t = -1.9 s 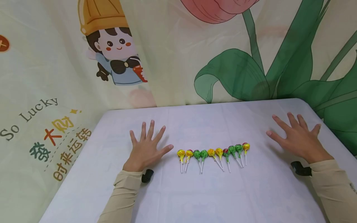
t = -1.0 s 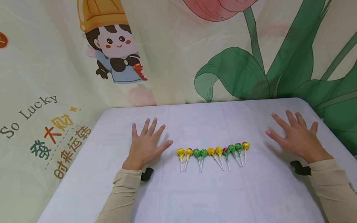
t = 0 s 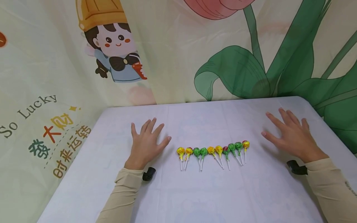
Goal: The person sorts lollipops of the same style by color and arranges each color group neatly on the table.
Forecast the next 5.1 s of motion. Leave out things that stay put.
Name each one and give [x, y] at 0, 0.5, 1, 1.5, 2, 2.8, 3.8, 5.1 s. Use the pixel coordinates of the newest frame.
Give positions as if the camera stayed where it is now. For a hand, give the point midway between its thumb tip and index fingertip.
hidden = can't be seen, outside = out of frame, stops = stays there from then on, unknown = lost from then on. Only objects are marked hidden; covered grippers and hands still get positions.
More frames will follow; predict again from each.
left hand: [158, 131] [162, 135] [168, 139] [174, 143] [176, 144] [177, 148] stops
right hand: [254, 123] [251, 126] [242, 132] [238, 136] [236, 138] [235, 140] stops

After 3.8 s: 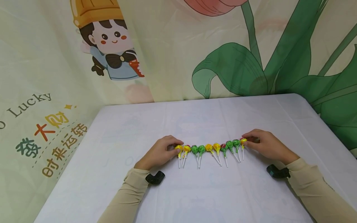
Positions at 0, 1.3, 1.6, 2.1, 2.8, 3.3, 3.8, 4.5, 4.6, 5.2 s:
yellow lollipop: [243, 146] [243, 144] [243, 143] [245, 138] [242, 129] [238, 124] [232, 120] [226, 119] [225, 119] [222, 118]
right hand: [232, 140] [232, 139] [232, 139] [233, 134] [230, 125] [226, 120] [221, 117] [215, 115] [214, 116] [212, 115]

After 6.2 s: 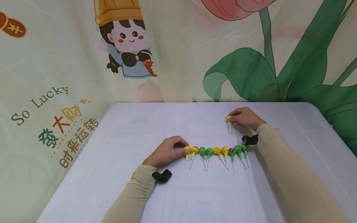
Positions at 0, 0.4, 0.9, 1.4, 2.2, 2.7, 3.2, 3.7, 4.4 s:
right hand: [219, 118] [218, 118] [219, 118] [219, 118] [225, 119] [227, 122] [229, 125] [229, 129] [224, 134]

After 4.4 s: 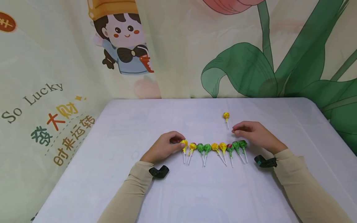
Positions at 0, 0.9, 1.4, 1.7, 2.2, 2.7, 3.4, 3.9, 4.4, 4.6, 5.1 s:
yellow lollipop: [184, 147] [184, 146] [183, 144] [184, 141] [189, 135] [193, 131] [204, 124] [208, 120] [210, 119] [211, 119] [215, 120]
left hand: [176, 142] [176, 140] [174, 138] [176, 135] [181, 129] [186, 125] [194, 118] [199, 114] [200, 114] [201, 114] [206, 114]
right hand: [222, 131] [213, 143] stops

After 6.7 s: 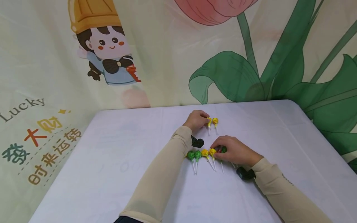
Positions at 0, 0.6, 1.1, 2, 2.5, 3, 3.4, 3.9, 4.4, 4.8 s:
left hand: [200, 119] [200, 119] [200, 119] [199, 119] [196, 120] [197, 122] [195, 129] [185, 137] [180, 143] [176, 147]

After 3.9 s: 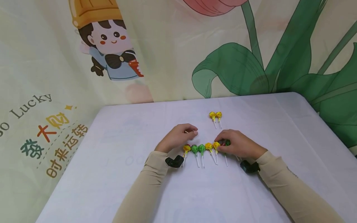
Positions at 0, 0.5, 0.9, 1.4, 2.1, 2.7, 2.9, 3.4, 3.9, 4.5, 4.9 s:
yellow lollipop: [216, 149] [217, 149] [216, 147] [217, 146] [217, 142] [217, 141] [217, 140] [221, 136] [224, 133] [228, 123] [229, 119]
left hand: [188, 131] [184, 138] [180, 141] [177, 145] [177, 147] stops
right hand: [205, 146] [205, 145] [206, 144] [206, 142] [207, 139] [207, 137] [207, 137] [211, 133] [214, 130] [217, 120] [218, 115]

